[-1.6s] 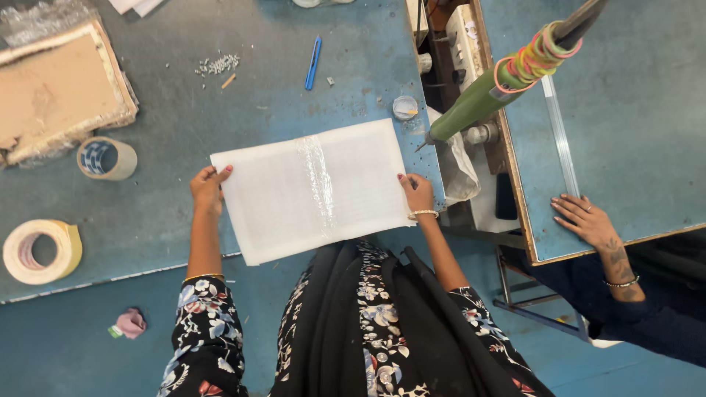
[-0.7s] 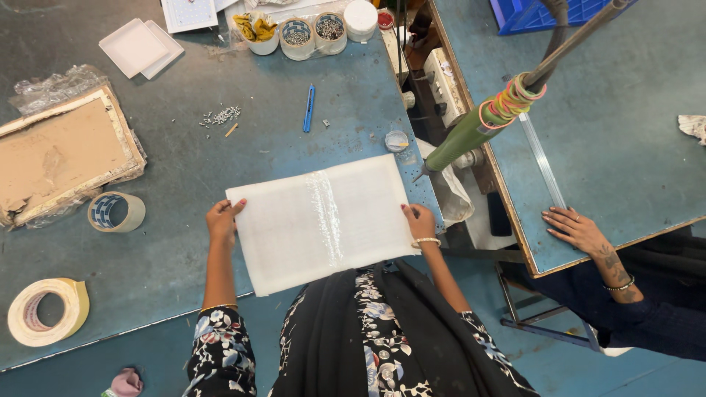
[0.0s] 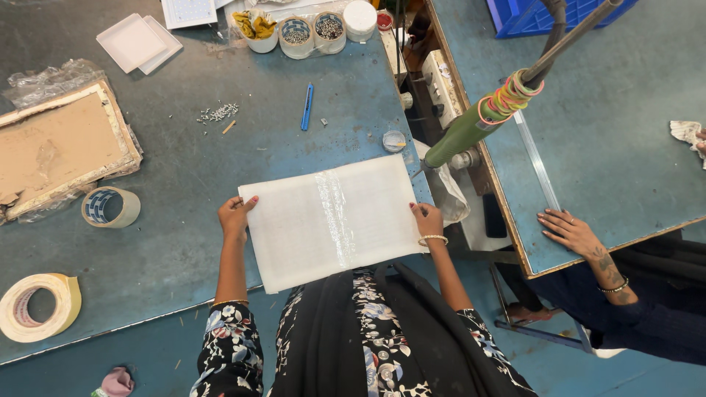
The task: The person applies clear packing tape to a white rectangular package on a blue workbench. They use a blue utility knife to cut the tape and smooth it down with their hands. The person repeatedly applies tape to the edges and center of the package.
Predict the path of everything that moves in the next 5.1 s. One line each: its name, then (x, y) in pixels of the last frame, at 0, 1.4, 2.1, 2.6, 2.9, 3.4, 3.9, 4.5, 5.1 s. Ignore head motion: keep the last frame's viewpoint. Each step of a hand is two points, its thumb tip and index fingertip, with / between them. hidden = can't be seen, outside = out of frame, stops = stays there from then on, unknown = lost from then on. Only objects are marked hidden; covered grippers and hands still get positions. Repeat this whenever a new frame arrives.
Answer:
white foam-wrapped rectangular package: (334, 222) (323, 222) (320, 219) (306, 217) (284, 218) (249, 174) (273, 209) (260, 220) (242, 218)
left hand: (256, 199)/(249, 198) (244, 203)/(237, 201) (241, 200)/(233, 199) (224, 201)/(214, 199) (202, 206)/(189, 205) (133, 209)/(113, 196) (195, 293)/(206, 274) (216, 257)/(203, 248) (264, 210)/(241, 193)
right hand: (411, 204)/(414, 212) (403, 199)/(408, 206) (397, 197)/(401, 203) (385, 196)/(390, 202) (366, 195)/(369, 199) (364, 169)/(366, 158) (369, 176)/(347, 166) (340, 191)/(337, 177) (335, 181)/(331, 178)

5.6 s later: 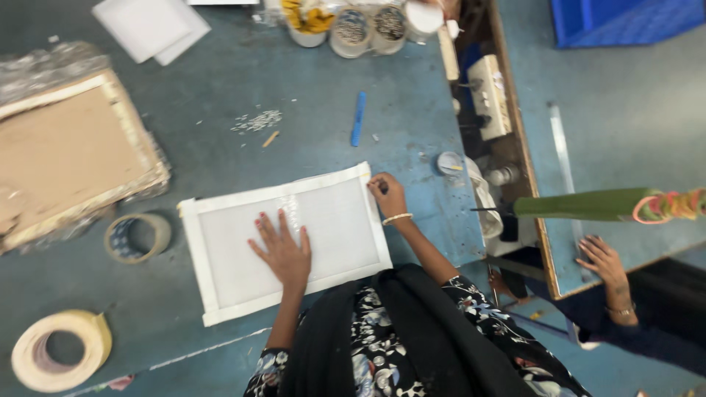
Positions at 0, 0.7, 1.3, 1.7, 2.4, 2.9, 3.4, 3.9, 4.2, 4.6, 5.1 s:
right hand: (370, 185)/(373, 183) (429, 172)/(429, 170) (461, 164)/(457, 168) (454, 162)/(451, 167) (452, 166)/(449, 171) (452, 169)/(448, 173) (455, 166)/(451, 171) (453, 162)/(453, 166) (454, 161)/(452, 164) (456, 161)/(454, 166) (584, 250)/(580, 234)

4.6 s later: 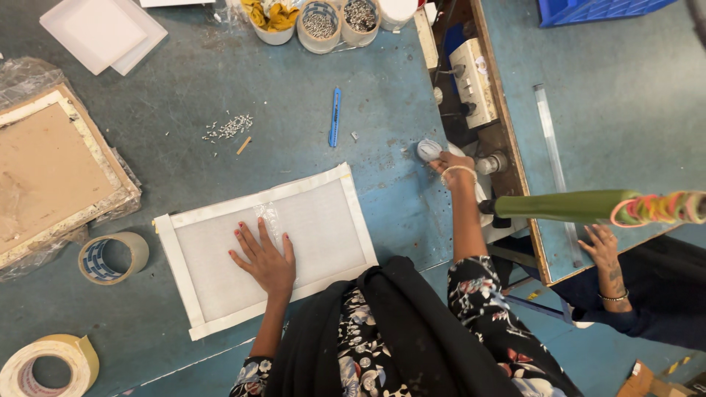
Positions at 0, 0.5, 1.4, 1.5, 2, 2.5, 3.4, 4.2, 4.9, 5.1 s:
green electric screwdriver with rubber bands: (576, 206) (576, 206) (604, 206) (613, 198) (593, 148) (542, 133) (530, 126) (522, 125) (550, 128) (562, 134)
right hand: (444, 148)/(443, 152) (562, 266)/(559, 248) (621, 222)/(547, 182) (618, 219)/(565, 166) (591, 170)/(556, 130) (547, 151)/(518, 121) (539, 143)/(509, 117) (532, 142)/(501, 117) (561, 145)/(527, 116) (571, 152)/(539, 121)

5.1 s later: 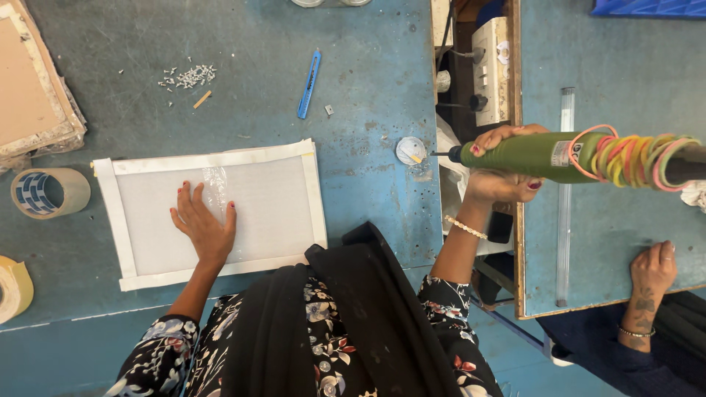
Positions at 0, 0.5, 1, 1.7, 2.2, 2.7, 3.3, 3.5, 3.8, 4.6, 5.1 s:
small round plastic container: (410, 150) (396, 137) (360, 124) stops
green electric screwdriver with rubber bands: (541, 156) (501, 130) (512, 124) (496, 106) (544, 160) (581, 208) (507, 252) stops
left hand: (231, 206)/(200, 185) (230, 205)/(201, 186) (231, 206)/(202, 187) (229, 205)/(201, 187) (229, 203)/(200, 185) (228, 198)/(199, 180) (225, 197)/(193, 179) (226, 197)/(194, 180) (219, 209)/(187, 190) (214, 196)/(184, 179) (214, 194)/(185, 178)
right hand: (544, 182)/(521, 133) (507, 155)/(487, 108) (519, 148)/(489, 108) (502, 129)/(476, 89) (553, 192)/(519, 142) (597, 243)/(580, 181) (505, 341)/(467, 283) (307, 174)/(301, 140) (239, 5)/outside outside outside

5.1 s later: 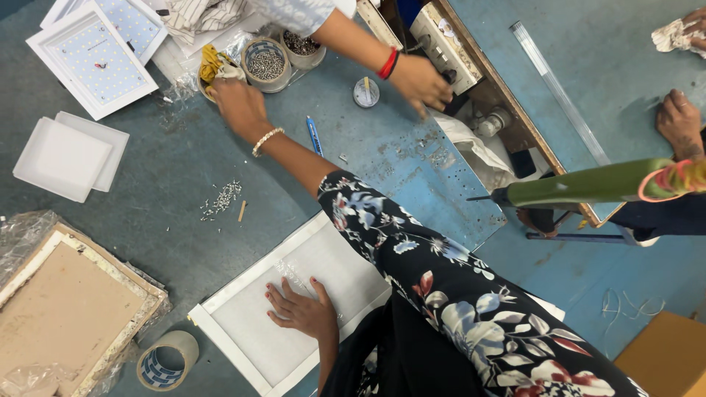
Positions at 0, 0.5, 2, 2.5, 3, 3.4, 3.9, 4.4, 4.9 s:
white foam-wrapped rectangular package: (298, 300) (298, 300) (323, 326) outside (416, 320) (425, 255) (420, 230) (428, 232) (429, 232)
left hand: (310, 280)/(282, 281) (310, 268)/(280, 269) outside outside (340, 385)/(330, 378) (351, 289)/(342, 290) (350, 264)/(341, 265) (355, 264)/(344, 263) (356, 265)/(346, 265)
right hand: (216, 92)/(221, 91) (347, 191)/(351, 197) (487, 233)/(460, 202) (432, 266)/(406, 220) (482, 248)/(471, 239) (491, 206)/(487, 200) (484, 177)/(486, 173) (495, 179)/(494, 174) (492, 180)/(491, 173)

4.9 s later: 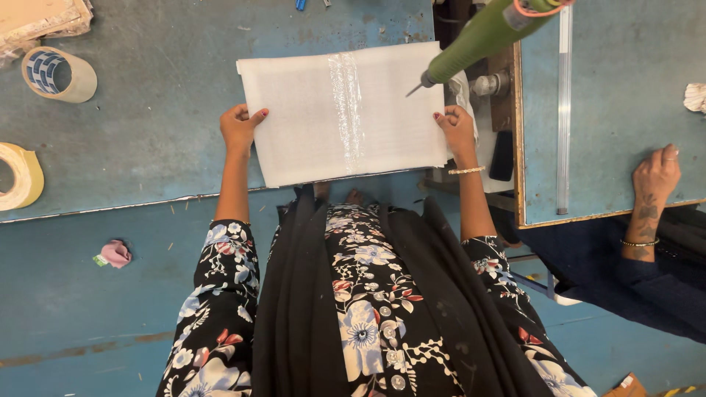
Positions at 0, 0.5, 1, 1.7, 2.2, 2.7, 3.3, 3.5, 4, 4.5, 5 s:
left hand: (266, 111)/(259, 108) (267, 114)/(258, 111) (272, 111)/(256, 103) (274, 114)/(239, 84) (321, 142)/(311, 111) (368, 140)/(358, 103) (361, 121)/(351, 89) (359, 124)/(352, 92) (317, 109)/(294, 79) (288, 106)/(255, 81) (290, 159)/(262, 132)
right hand: (436, 116)/(440, 113) (434, 115)/(441, 114) (435, 114)/(444, 112) (435, 119)/(455, 108) (407, 119)/(427, 90) (376, 118)/(390, 87) (364, 121)/(365, 92) (362, 126)/(363, 96) (379, 126)/(389, 96) (391, 134)/(401, 105) (391, 142)/(399, 115)

